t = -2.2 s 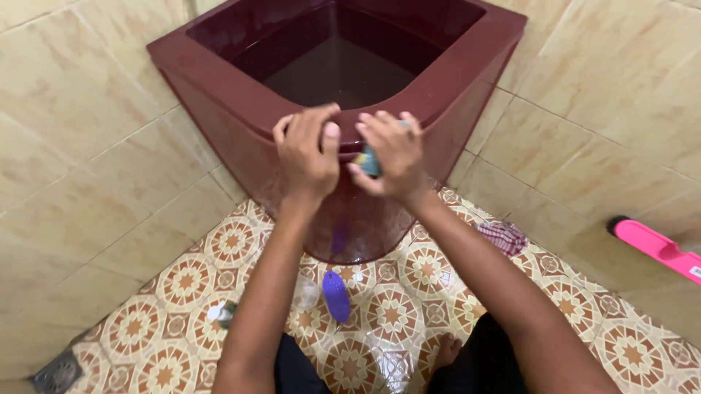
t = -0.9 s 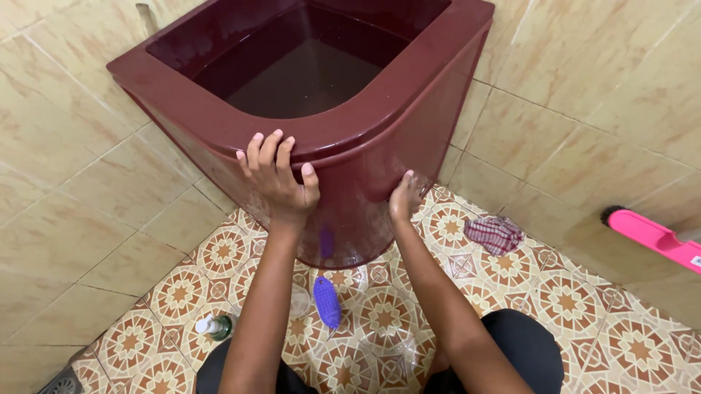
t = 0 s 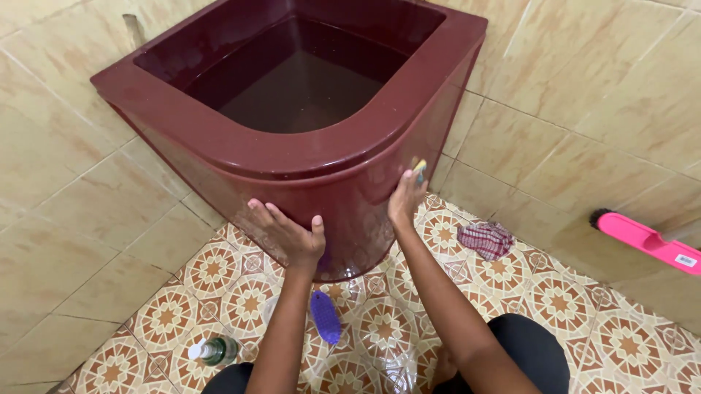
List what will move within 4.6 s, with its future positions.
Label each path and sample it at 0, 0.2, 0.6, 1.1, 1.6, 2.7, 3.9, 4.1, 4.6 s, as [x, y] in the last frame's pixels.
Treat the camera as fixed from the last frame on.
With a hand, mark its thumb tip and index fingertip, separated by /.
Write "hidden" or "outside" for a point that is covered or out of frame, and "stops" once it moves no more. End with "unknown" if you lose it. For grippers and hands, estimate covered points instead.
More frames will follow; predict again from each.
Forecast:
yellow and green sponge: [419, 172] [411, 174] [413, 150] [400, 201] [395, 193] [305, 198] [233, 206] [227, 191] [231, 203]
left hand: [317, 217]/[268, 205] [318, 218]/[267, 206] [318, 217]/[268, 204] [316, 219]/[269, 206] [318, 219]/[271, 205] [338, 226]/[309, 203] [210, 201]/[231, 204] [182, 195]/[225, 186] [247, 207]/[227, 205]
right hand: [409, 168]/[423, 171] [416, 174]/[411, 173] [386, 184]/[408, 158] [419, 187]/[401, 191] [388, 206]/[403, 187] [330, 215]/[331, 189] [322, 209]/[369, 168] stops

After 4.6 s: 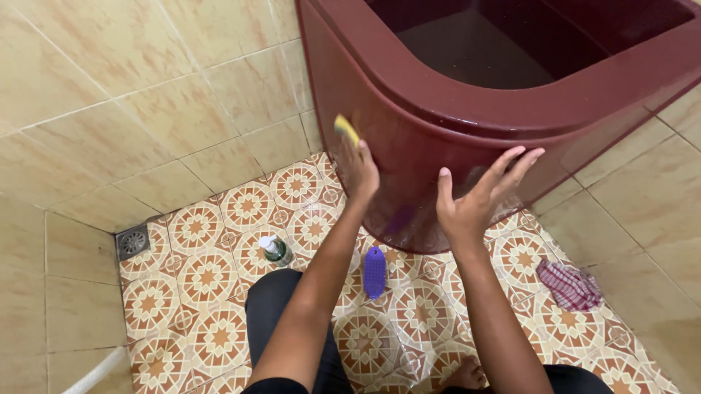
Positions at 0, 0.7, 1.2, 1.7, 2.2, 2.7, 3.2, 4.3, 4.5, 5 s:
yellow and green sponge: [347, 131] [421, 139] [372, 136] [477, 116] [484, 125] [615, 75] [531, 187] [532, 183] [530, 162] [518, 187]
left hand: [361, 140]/[342, 132] [449, 186]/[418, 141] [399, 154]/[363, 132] [487, 164]/[479, 109] [454, 108]/[462, 92] [451, 118]/[457, 100] [453, 123]/[457, 106] [454, 133]/[454, 109] [456, 131]/[455, 107] [459, 135]/[460, 110]
right hand: [444, 169]/[522, 148] [469, 168]/[527, 144] [499, 172]/[540, 145] [504, 176]/[533, 136] [454, 145]/[482, 111] [627, 85]/[641, 55] [533, 178]/[535, 178] [524, 182]/[533, 182] [526, 173]/[570, 161] [500, 191]/[535, 189]

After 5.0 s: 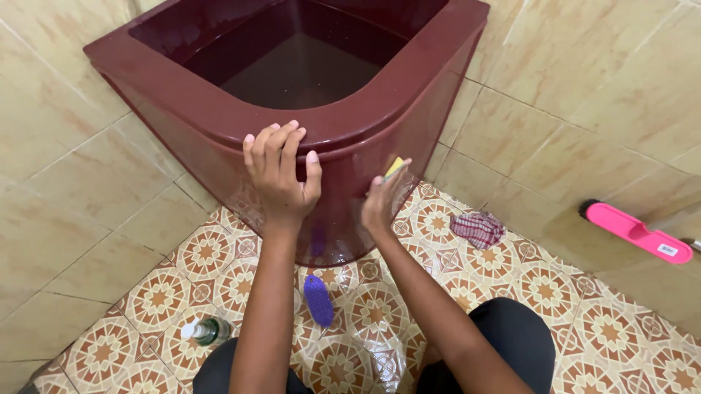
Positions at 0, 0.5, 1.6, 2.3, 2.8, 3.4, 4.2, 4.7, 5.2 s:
yellow and green sponge: [393, 170] [362, 163] [378, 160] [393, 159] [388, 205] [312, 171] [223, 164] [262, 203] [230, 155]
left hand: [311, 153]/[301, 132] [335, 183]/[275, 165] [352, 206]/[293, 187] [350, 211]/[297, 184] [344, 213]/[306, 184] [331, 199]/[316, 181] [214, 170]/[226, 167] [289, 210]/[259, 202] [249, 183]/[227, 153]
right hand: [381, 179]/[407, 165] [349, 182]/[392, 141] [376, 174]/[403, 140] [403, 172]/[408, 153] [385, 206]/[393, 201] [326, 182]/[320, 173] [349, 165]/[382, 132] [354, 167]/[376, 133] [357, 166]/[376, 133]

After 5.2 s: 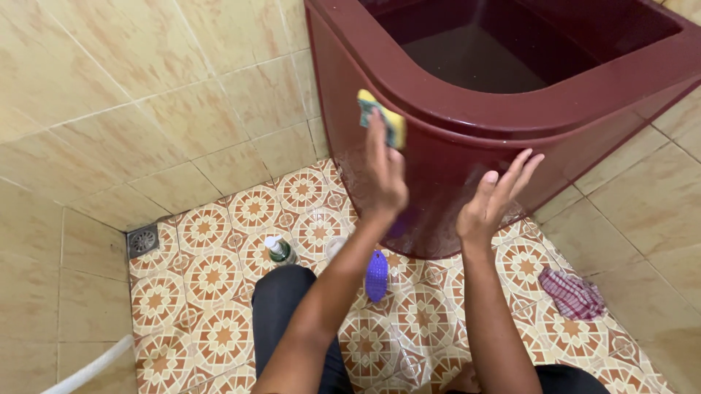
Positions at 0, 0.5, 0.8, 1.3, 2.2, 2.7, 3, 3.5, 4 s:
yellow and green sponge: [382, 118] [366, 105] [437, 122] [485, 126] [587, 132] [577, 165] [532, 200] [552, 159] [537, 180]
left hand: [389, 149]/[378, 116] [378, 124]/[359, 101] [464, 192]/[438, 128] [437, 84]/[464, 74] [460, 127]/[462, 109] [460, 134]/[463, 113] [458, 139]/[461, 118] [462, 142]/[464, 120] [428, 181]/[406, 148]
right hand: [496, 174]/[529, 150] [487, 171]/[523, 149] [497, 177]/[529, 151] [466, 140]/[481, 109] [547, 147]/[601, 130] [564, 165]/[585, 162] [530, 195]/[531, 195] [520, 183]/[565, 162] [536, 188]/[546, 179]

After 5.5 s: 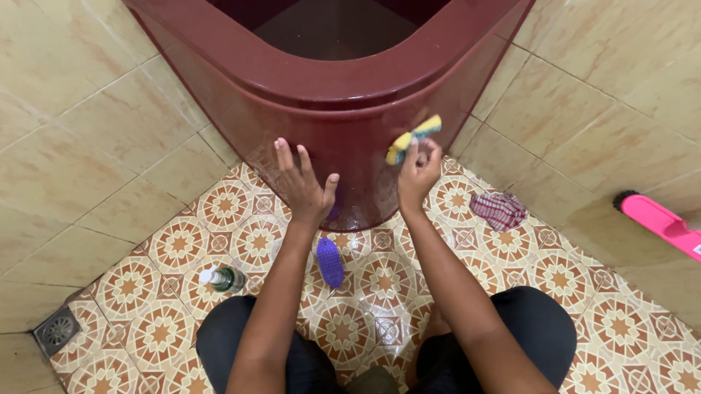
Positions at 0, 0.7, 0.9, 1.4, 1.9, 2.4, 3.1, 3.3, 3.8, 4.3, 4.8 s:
yellow and green sponge: [414, 139] [397, 127] [379, 178] [365, 154] [340, 147] [268, 145] [264, 103] [232, 94] [246, 115] [269, 70] [215, 162]
left hand: [336, 173]/[300, 146] [332, 173]/[303, 146] [332, 174]/[303, 145] [340, 175]/[313, 146] [351, 171]/[322, 144] [253, 144]/[243, 153] [297, 128]/[249, 102] [234, 108]/[220, 95] [235, 113]/[228, 105] [296, 97]/[265, 65] [212, 170]/[205, 164]
right hand: [414, 143]/[416, 145] [393, 136]/[405, 130] [373, 184]/[382, 180] [361, 159]/[371, 161] [384, 126]/[384, 119] [357, 138]/[402, 104] [364, 141]/[406, 110] [366, 144]/[406, 110] [369, 146]/[406, 110] [367, 142]/[406, 105] [273, 205]/[276, 171]

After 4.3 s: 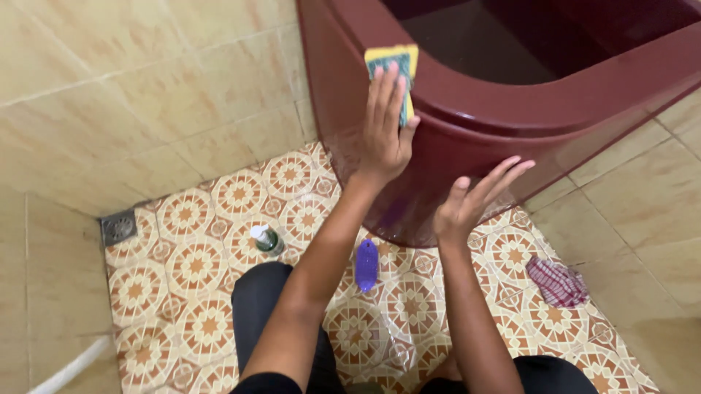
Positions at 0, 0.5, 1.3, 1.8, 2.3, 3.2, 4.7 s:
yellow and green sponge: [394, 79] [298, 142] [280, 216] [293, 232] stops
purple scrub brush with orange bristles: [366, 265] [366, 265] [366, 265] [366, 265] [361, 259] [314, 187] [317, 166]
clear plastic container: [330, 236] [330, 236] [330, 236] [330, 236] [327, 229] [304, 201] [308, 185]
left hand: [416, 115]/[401, 77] [299, 148]/[294, 141] [303, 214]/[301, 203] [326, 220]/[308, 219] [324, 231]/[318, 233] [296, 197]/[294, 187] [291, 174]/[294, 170]
right hand: [467, 180]/[519, 158] [343, 202]/[358, 172] [350, 234]/[359, 223] [351, 233]/[355, 223] [350, 251]/[371, 224] [313, 190]/[325, 160] [320, 183]/[325, 161]

